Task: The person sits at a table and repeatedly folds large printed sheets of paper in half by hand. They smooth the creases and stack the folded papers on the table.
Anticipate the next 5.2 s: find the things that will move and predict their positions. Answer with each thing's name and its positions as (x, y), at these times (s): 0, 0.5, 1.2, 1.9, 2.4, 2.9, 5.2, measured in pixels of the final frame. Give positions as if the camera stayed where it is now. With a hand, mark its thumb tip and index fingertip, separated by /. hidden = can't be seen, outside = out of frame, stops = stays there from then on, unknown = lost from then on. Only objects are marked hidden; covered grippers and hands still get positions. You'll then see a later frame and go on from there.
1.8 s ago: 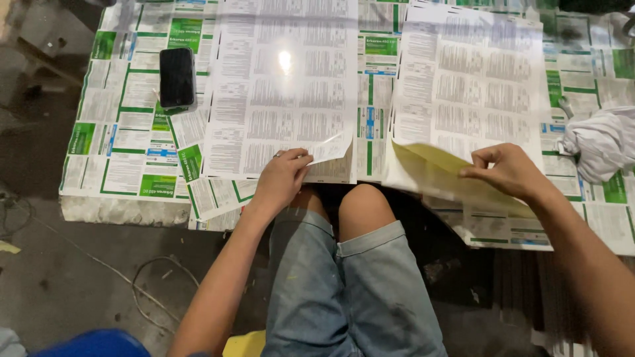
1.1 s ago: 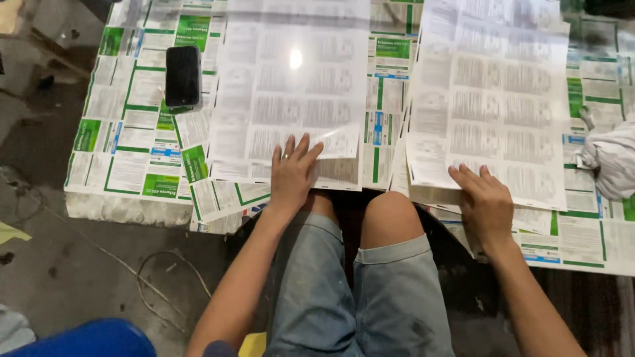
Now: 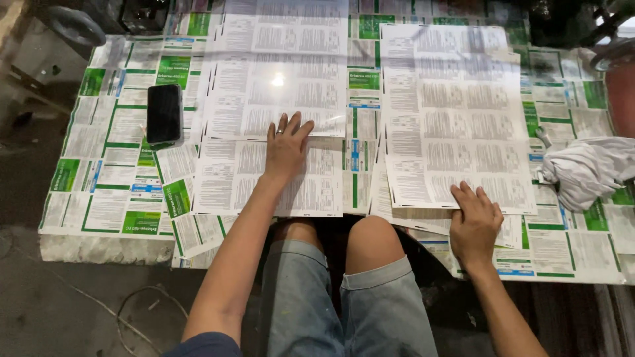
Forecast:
white printed sheet with yellow back: (281, 52) (280, 48) outside outside hidden hidden hidden
white printed sheet with yellow back: (456, 124) (456, 123) (456, 127) (449, 112) (439, 69) (440, 51) hidden
white printed sheet with yellow back: (263, 169) (263, 169) (263, 169) (263, 169) (263, 169) (263, 169) outside
white printed sheet with yellow back: (427, 215) (427, 215) (427, 215) (427, 215) (427, 215) (427, 215) outside
left hand: (306, 139)/(311, 124) (309, 132)/(312, 118) (313, 150)/(306, 126) (316, 146)/(308, 124) (316, 144)/(308, 123) (317, 143)/(309, 121) outside
right hand: (460, 211)/(454, 189) (461, 211)/(455, 189) (462, 214)/(453, 191) (457, 204)/(446, 179) (416, 170)/(431, 140) (414, 146)/(431, 115) (584, 164)/(581, 152)

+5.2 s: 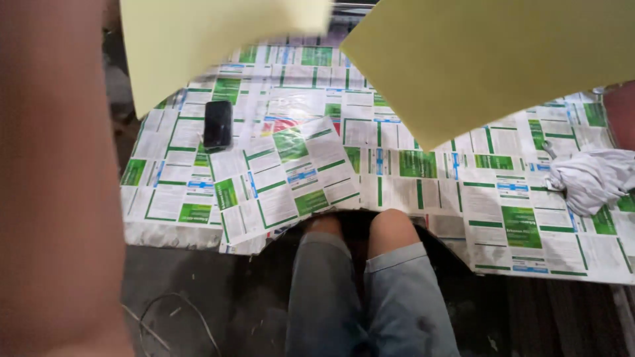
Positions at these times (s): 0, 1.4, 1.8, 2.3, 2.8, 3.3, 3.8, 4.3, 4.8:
white printed sheet with yellow back: (213, 25) (314, 93) (315, 74) (315, 74) hidden hidden hidden hidden hidden
white printed sheet with yellow back: (486, 50) (442, 127) (444, 122) (423, 123) (423, 94) (427, 96) (428, 73) (428, 73) hidden
white printed sheet with yellow back: hidden hidden (438, 162) (438, 162) (438, 162) (438, 162) (438, 162) (430, 147) (341, 129)
left hand: (251, 13)/outside (332, 161)/(338, 140) (322, 179)/(315, 154) (320, 174)/(312, 160) (321, 173)/(312, 159) (321, 173)/(312, 157) (323, 173)/(313, 157) (361, 172)/(365, 177) (283, 177)/(278, 172)
right hand: (543, 160)/(539, 151) (433, 231)/(429, 224) (441, 210)/(439, 205) (422, 223)/(430, 196) (417, 180)/(427, 155) (412, 183)/(424, 156) (414, 248)/(418, 207) (390, 212)/(387, 203) (369, 217)/(360, 193)

